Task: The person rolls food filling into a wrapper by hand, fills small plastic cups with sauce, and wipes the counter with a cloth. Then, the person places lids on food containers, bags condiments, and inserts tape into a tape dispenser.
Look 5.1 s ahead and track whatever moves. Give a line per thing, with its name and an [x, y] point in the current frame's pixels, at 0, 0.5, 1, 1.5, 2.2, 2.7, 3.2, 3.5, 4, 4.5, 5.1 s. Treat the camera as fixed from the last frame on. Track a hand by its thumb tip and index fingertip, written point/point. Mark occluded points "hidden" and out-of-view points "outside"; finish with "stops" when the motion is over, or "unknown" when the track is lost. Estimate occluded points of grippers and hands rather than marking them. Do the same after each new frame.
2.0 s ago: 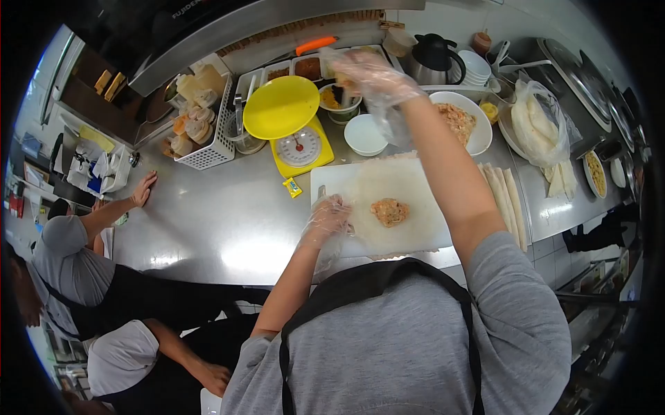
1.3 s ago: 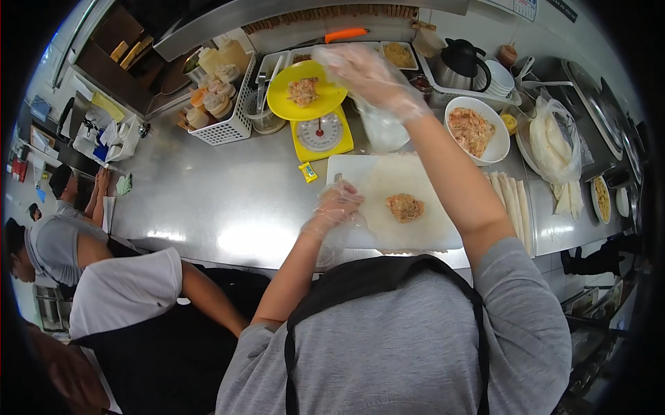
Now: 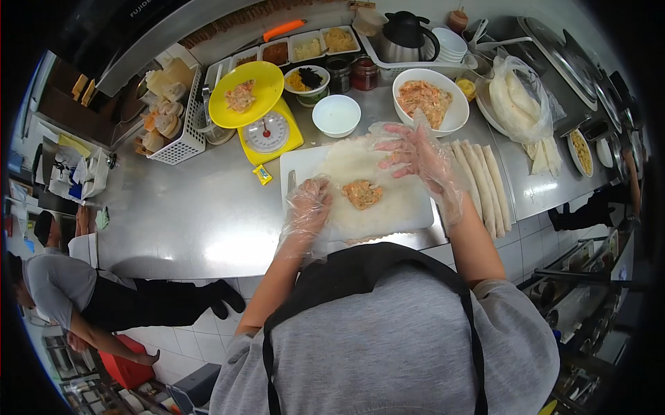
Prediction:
larger portion of orange minced filling: [362, 194] [361, 195] [367, 194] [363, 194] [376, 193] [373, 193] [371, 196] [374, 195] [375, 197] [369, 198] [369, 198]
left hand: [329, 198]/[326, 184] [340, 193]/[340, 181] [363, 194]/[359, 165] [363, 201]/[361, 181] [358, 207]/[356, 197] [366, 210]/[368, 174] [363, 222]/[364, 178] [356, 211]/[355, 201] [342, 205]/[342, 194] [329, 125]/[319, 104] [423, 117]/[426, 102]
right hand: [422, 123]/[385, 131] [373, 200]/[371, 191] [377, 199]/[373, 174] [386, 195]/[379, 181] [391, 201]/[397, 197] [383, 207]/[378, 186] [382, 205]/[379, 183] [385, 203]/[387, 199] [399, 193]/[403, 192] [415, 110]/[417, 99] [437, 106]/[439, 101]

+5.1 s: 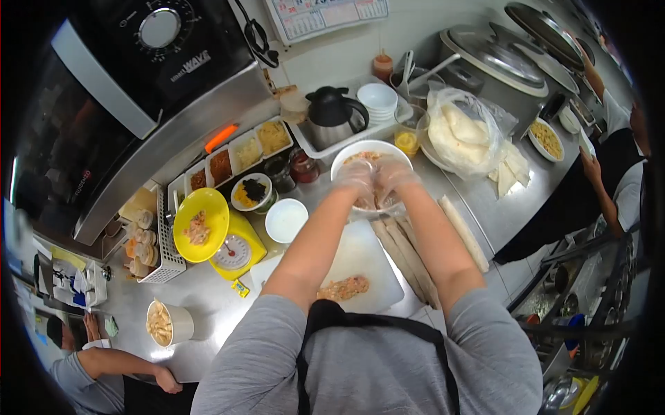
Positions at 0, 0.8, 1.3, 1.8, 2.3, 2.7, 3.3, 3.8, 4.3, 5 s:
small clear plastic sauce cup with hinged lid: hidden hidden hidden hidden hidden [361, 66] [283, 189] [209, 384] [168, 379] [196, 365]
squeeze bottle of brown sauce: hidden hidden hidden hidden hidden hidden hidden hidden [151, 235] [166, 302]
left hand: [367, 198]/[367, 178] [337, 290]/[337, 260] [269, 366]/[255, 352] [262, 347]/[250, 335] [263, 344]/[251, 332] [273, 338]/[260, 320] [300, 202]/[262, 164] [205, 383]/[198, 373] [169, 381]/[164, 369] [197, 365]/[191, 354]
right hand: [379, 180]/[381, 172] [392, 243]/[385, 222] [363, 78]/[359, 70] [349, 96]/[339, 84] [345, 75]/[340, 63] [351, 65]/[356, 57] [300, 202]/[282, 172] [169, 302]/[156, 285] [157, 244]/[145, 229] [168, 306]/[156, 282]

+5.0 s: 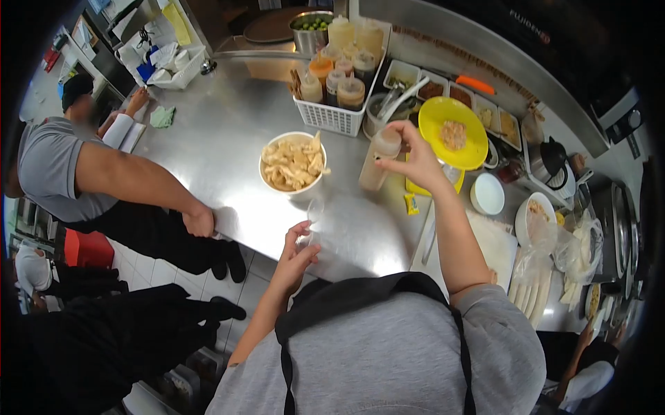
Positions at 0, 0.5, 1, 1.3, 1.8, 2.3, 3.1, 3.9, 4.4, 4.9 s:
small clear plastic sauce cup with hinged lid: [309, 243] [330, 221] [352, 217] [351, 215] [351, 216] [353, 216] [349, 212] [348, 214] [339, 208] [336, 212]
squeeze bottle of brown sauce: [379, 159] [372, 194] [377, 206] [376, 204] [374, 207] [373, 206] [379, 203] [370, 207] [387, 166] [378, 140]
left hand: [317, 245]/[307, 224] [335, 232]/[327, 197] [354, 230]/[349, 190] [355, 229]/[348, 189] [355, 229]/[350, 191] [355, 231]/[348, 190] [352, 226]/[345, 188] [353, 228]/[345, 189] [346, 220]/[331, 186] [342, 223]/[330, 189]
right hand: [379, 164]/[389, 131] [368, 218]/[372, 185] [383, 225]/[379, 202] [383, 222]/[382, 203] [383, 224]/[380, 204] [383, 222]/[380, 200] [383, 226]/[385, 201] [380, 229]/[377, 202] [375, 177]/[388, 146] [375, 156]/[395, 139]

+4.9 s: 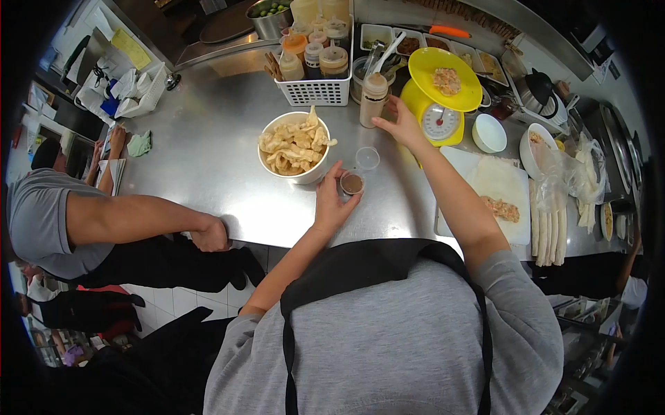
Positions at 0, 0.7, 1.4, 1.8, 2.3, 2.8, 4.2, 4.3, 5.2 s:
small clear plastic sauce cup with hinged lid: [351, 184] [344, 182] [319, 164] stops
round plastic tub of brown sauce: hidden hidden hidden hidden hidden hidden [406, 165] [422, 163] [404, 166]
round translucent tub lid: hidden hidden hidden hidden hidden hidden [410, 144] [426, 140] [407, 153]
left hand: [359, 193]/[339, 161] [352, 193]/[331, 160] [331, 172]/[305, 147] [330, 174]/[306, 149] [330, 173]/[305, 149] [331, 172]/[307, 147] [327, 167]/[309, 140] [327, 166]/[309, 138] [389, 173]/[383, 126]
right hand: [374, 118]/[388, 98] [385, 167]/[384, 170] unknown

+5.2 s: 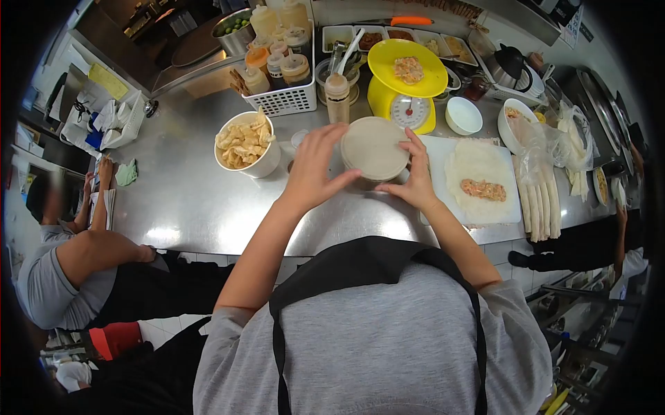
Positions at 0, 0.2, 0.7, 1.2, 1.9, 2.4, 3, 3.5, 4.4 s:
round plastic tub of brown sauce: [374, 161] [378, 169] [380, 164] [381, 156] [379, 159] [383, 167] [385, 166] [385, 163] [389, 167]
round translucent tub lid: [375, 147] [376, 155] [379, 148] [383, 137] [381, 141] [385, 152] [383, 148] [389, 148] [352, 129]
left hand: [355, 170]/[342, 124] [375, 193]/[383, 131] [380, 183]/[393, 135] [394, 169]/[394, 127] [393, 170]/[389, 132] [386, 183]/[394, 147] [388, 177]/[391, 140] [397, 177]/[396, 142] [337, 118]/[345, 110]
right hand: [379, 185]/[401, 144] [384, 192]/[406, 131] [375, 186]/[387, 134] [362, 172]/[398, 135] [366, 182]/[399, 132] [377, 191]/[397, 136] [379, 186]/[411, 132] [367, 186]/[407, 141] [375, 196]/[414, 151]

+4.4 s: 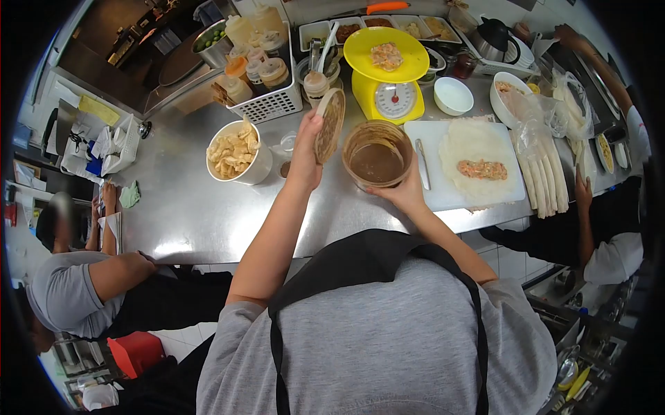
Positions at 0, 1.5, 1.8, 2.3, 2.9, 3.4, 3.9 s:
small clear plastic sauce cup with hinged lid: [286, 170] [329, 164] [337, 161] stops
round plastic tub of brown sauce: [378, 158] [379, 142] [376, 137] stops
round translucent tub lid: [329, 126] [335, 145] stops
left hand: [315, 117]/[325, 107] [343, 174]/[306, 136] [353, 172]/[319, 129] [356, 171]/[321, 126] stops
right hand: [367, 190]/[402, 138] [392, 176]/[403, 109] [396, 168]/[393, 101] [394, 162]/[379, 98] [395, 160]/[378, 97] [396, 164]/[388, 98] [396, 164]/[391, 97]

